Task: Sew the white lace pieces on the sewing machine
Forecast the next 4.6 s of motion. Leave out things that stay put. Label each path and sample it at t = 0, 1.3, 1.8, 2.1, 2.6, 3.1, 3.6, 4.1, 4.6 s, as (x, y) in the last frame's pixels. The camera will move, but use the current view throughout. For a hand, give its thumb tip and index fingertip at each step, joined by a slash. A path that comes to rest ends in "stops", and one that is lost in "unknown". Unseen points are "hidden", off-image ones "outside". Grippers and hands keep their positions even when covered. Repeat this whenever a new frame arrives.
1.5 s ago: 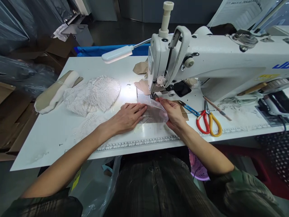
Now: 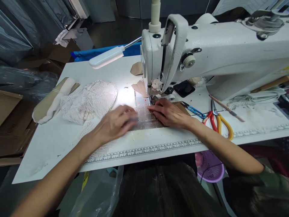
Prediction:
left hand: (135, 122)/(138, 114) (143, 133)/(145, 134) (143, 133)/(145, 133) (143, 132)/(146, 132) (143, 132)/(145, 132) (145, 114)/(146, 112) (150, 109)/(150, 104) (148, 111)/(151, 103) (149, 112)/(151, 104)
right hand: (155, 113)/(148, 110) (159, 115)/(150, 111) (157, 114)/(150, 111) (160, 115)/(150, 113) (159, 120)/(150, 119) (158, 121)/(149, 120) (160, 116)/(150, 114) stops

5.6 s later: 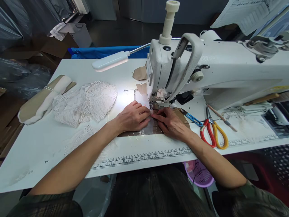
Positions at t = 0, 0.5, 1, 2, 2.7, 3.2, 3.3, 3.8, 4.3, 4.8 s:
sheer white mesh fabric piece: (145, 108) (144, 102) (144, 104) (142, 101) (141, 97) (140, 96) (140, 94) (141, 101) (139, 102) (127, 103)
pinkish beige fabric scrap: (142, 89) (142, 89) (142, 89) (142, 89) (142, 89) (142, 89) (142, 89) (132, 86) (122, 83) (123, 82)
left hand: (150, 119)/(149, 117) (150, 117)/(149, 112) (148, 122)/(148, 125) (148, 125)/(149, 121) (148, 123)/(149, 111) (150, 120)/(147, 108) (150, 119)/(147, 107) (140, 102)/(141, 105) (128, 102)/(125, 103) (124, 100)/(126, 94)
right hand: (158, 122)/(150, 117) (157, 120)/(150, 114) (163, 114)/(156, 112) (158, 120)/(150, 114) (158, 118)/(152, 113) (162, 112)/(160, 115) (163, 114)/(161, 116) (165, 113)/(160, 115) (142, 114)/(139, 106) (137, 106)/(135, 106)

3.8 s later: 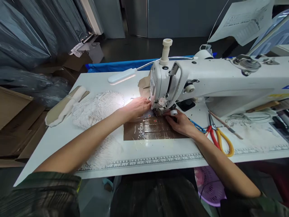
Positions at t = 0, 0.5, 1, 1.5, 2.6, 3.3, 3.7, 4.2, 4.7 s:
sheer white mesh fabric piece: (145, 107) (144, 109) (133, 109) (135, 108) (137, 106) (138, 104) (136, 107) stops
pinkish beige fabric scrap: (138, 93) (130, 92) (131, 92) (133, 92) (135, 89) (136, 89) (133, 96) (133, 100) (135, 98)
left hand: (145, 109)/(145, 111) (134, 108)/(131, 110) (131, 106)/(133, 101) (136, 99)/(135, 99) (132, 100)/(132, 96) (133, 103)/(132, 98) (132, 109)/(130, 102) (133, 107)/(129, 113) (135, 105)/(129, 111)
right hand: (168, 118)/(163, 120) (147, 119)/(144, 112) (142, 112)/(140, 112) (140, 115)/(140, 107) (134, 131)/(129, 124) (135, 126)/(131, 121) (140, 116)/(139, 108) (144, 111)/(139, 112) (145, 110)/(142, 116)

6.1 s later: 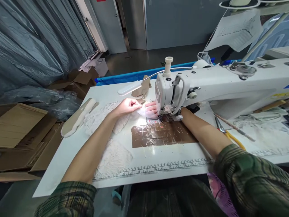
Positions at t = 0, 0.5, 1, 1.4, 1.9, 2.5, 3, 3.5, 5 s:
round stitch-length dial: hidden hidden outside (288, 99) (285, 100) (285, 99) (285, 99) (283, 99) hidden
left hand: (143, 107)/(137, 110) (143, 106)/(139, 110) (199, 146)/(216, 143) (256, 125)/(268, 118) (252, 128)/(265, 121) (252, 130)/(259, 121) (251, 131)/(261, 121) (252, 131)/(262, 122) (166, 204)/(178, 183)

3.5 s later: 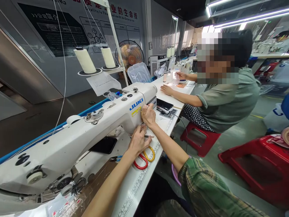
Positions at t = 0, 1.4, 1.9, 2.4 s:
left hand: (149, 137)/(148, 128) outside outside unknown

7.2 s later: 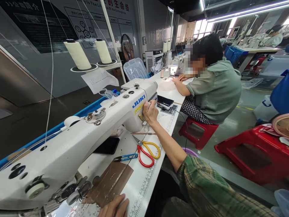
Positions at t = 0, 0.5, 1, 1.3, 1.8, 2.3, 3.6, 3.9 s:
round stitch-length dial: (147, 108) (146, 109) (148, 108) (148, 108) (146, 109) (146, 109) (143, 118) (143, 118)
right hand: (147, 102)/(148, 103) (147, 102)/(147, 103) (144, 104)/(148, 103) (146, 104)/(150, 101) (147, 101)/(148, 103) (147, 101)/(148, 103) (90, 215)/(89, 214) (94, 201)/(90, 201)

